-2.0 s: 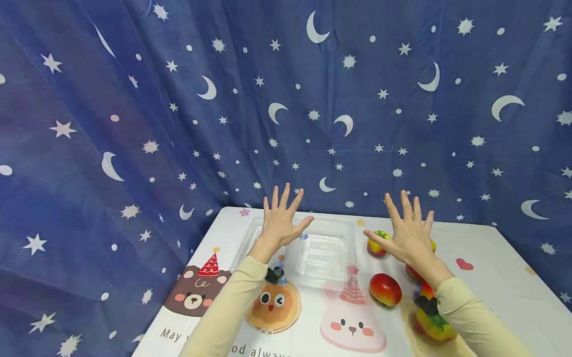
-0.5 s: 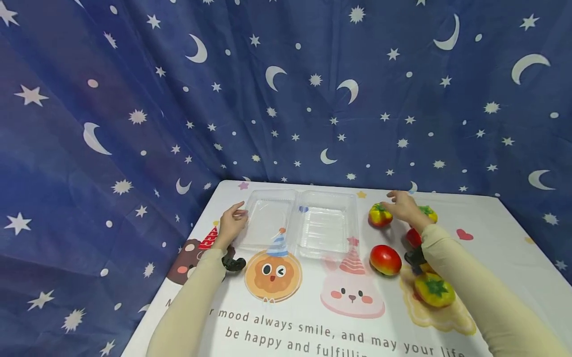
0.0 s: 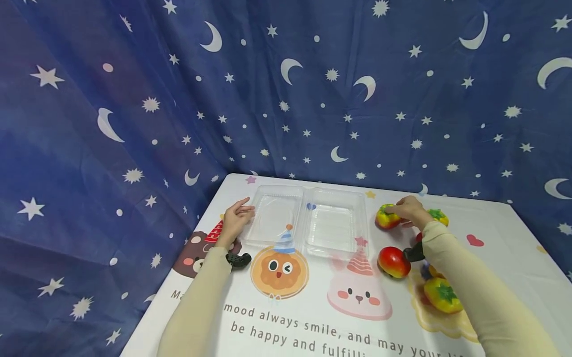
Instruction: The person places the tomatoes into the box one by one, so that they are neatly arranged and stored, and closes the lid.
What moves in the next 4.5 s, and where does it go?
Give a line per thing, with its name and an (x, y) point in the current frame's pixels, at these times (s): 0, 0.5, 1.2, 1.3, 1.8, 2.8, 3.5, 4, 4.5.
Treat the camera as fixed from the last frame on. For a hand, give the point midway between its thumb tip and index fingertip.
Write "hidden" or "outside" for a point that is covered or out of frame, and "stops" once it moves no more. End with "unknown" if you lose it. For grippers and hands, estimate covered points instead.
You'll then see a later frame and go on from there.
yellow-red tomato: (387, 217) (388, 194) (326, 202) stops
right hand: (393, 209) (390, 189) (329, 195) (327, 197) (324, 197) (368, 188) (445, 211) (439, 216) (439, 214)

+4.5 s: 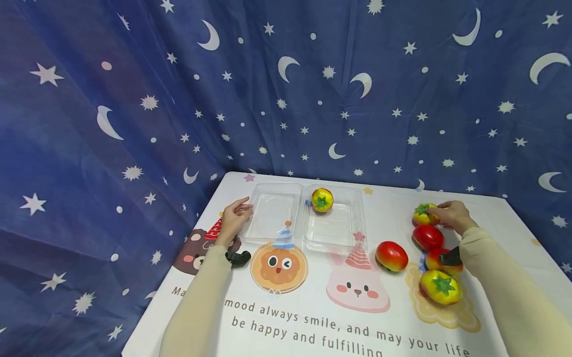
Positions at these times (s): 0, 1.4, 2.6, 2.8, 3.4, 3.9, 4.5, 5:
yellow-red tomato: (425, 215) (337, 204) (317, 217) stops
yellow-red tomato: (391, 256) (391, 256) (391, 256) (391, 256) (391, 256) (391, 256) (397, 253) (398, 243)
right hand: (435, 209) (340, 197) (322, 211) (324, 210) (376, 209) (392, 237) (388, 246) (392, 242)

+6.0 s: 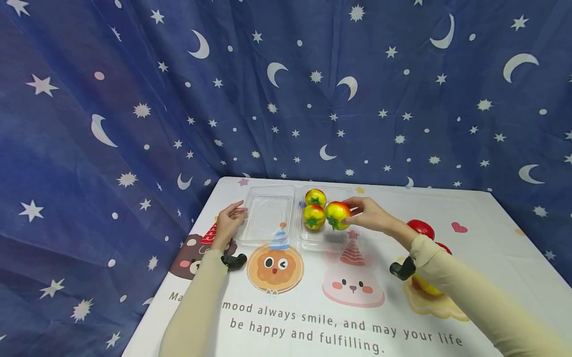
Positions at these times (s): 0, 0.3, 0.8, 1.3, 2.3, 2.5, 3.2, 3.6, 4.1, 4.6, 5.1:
yellow-red tomato: (338, 215) (322, 222) (314, 229) stops
yellow-red tomato: (421, 230) (421, 230) (421, 230) (421, 230) (421, 230) (421, 230) (427, 229) (431, 228) (426, 219) (393, 203) (352, 195)
right hand: (341, 213) (325, 220) (318, 227) (319, 230) (381, 212) (406, 217) (424, 222) (430, 223) (428, 215) (396, 196) (355, 189)

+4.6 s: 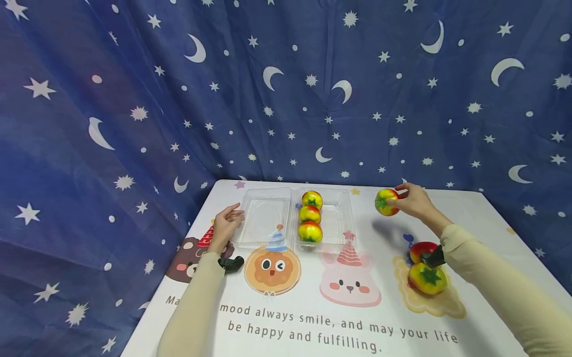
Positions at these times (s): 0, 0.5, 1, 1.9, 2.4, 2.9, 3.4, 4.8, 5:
yellow-red tomato: (387, 202) (348, 196) (334, 200) stops
yellow-red tomato: (424, 252) (424, 252) (424, 252) (424, 252) (424, 252) (424, 252) (428, 254) (444, 249) (444, 248)
right hand: (391, 196) (351, 190) (337, 196) (336, 195) (352, 202) (385, 227) (410, 243) (437, 242) (439, 242)

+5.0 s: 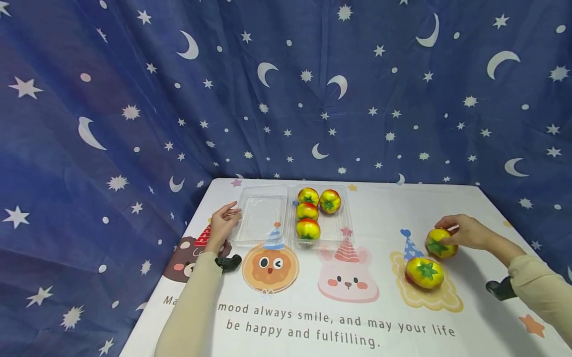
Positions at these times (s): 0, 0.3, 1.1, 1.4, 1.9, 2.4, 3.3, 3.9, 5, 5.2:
yellow-red tomato: (442, 243) (436, 239) (358, 203) (335, 209) (332, 216) stops
yellow-red tomato: (425, 273) (425, 273) (425, 273) (425, 273) (425, 273) (425, 273) (425, 273) (427, 274) (376, 229) (361, 220)
right hand: (436, 237) (431, 231) (359, 197) (337, 202) (332, 209) (335, 208) (393, 237) (421, 267) (373, 225) (360, 214)

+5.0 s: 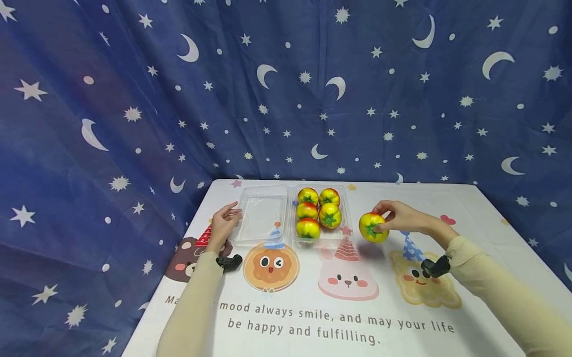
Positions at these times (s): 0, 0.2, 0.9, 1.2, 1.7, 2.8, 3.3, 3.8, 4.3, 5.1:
yellow-red tomato: (374, 227) (360, 218) (332, 226) stops
clear plastic box with hinged lid: (263, 215) (263, 215) (263, 215) (264, 213) (264, 209) (267, 195) (278, 189) (289, 189) (298, 189) (317, 193)
left hand: (238, 209) (238, 209) (239, 208) (238, 207) (235, 195) (244, 171) (263, 161) (279, 157) (293, 160) (314, 173)
right hand: (372, 224) (359, 213) (331, 223) (332, 226) (331, 224) (343, 220) (346, 223) (347, 222) (350, 219) (356, 218)

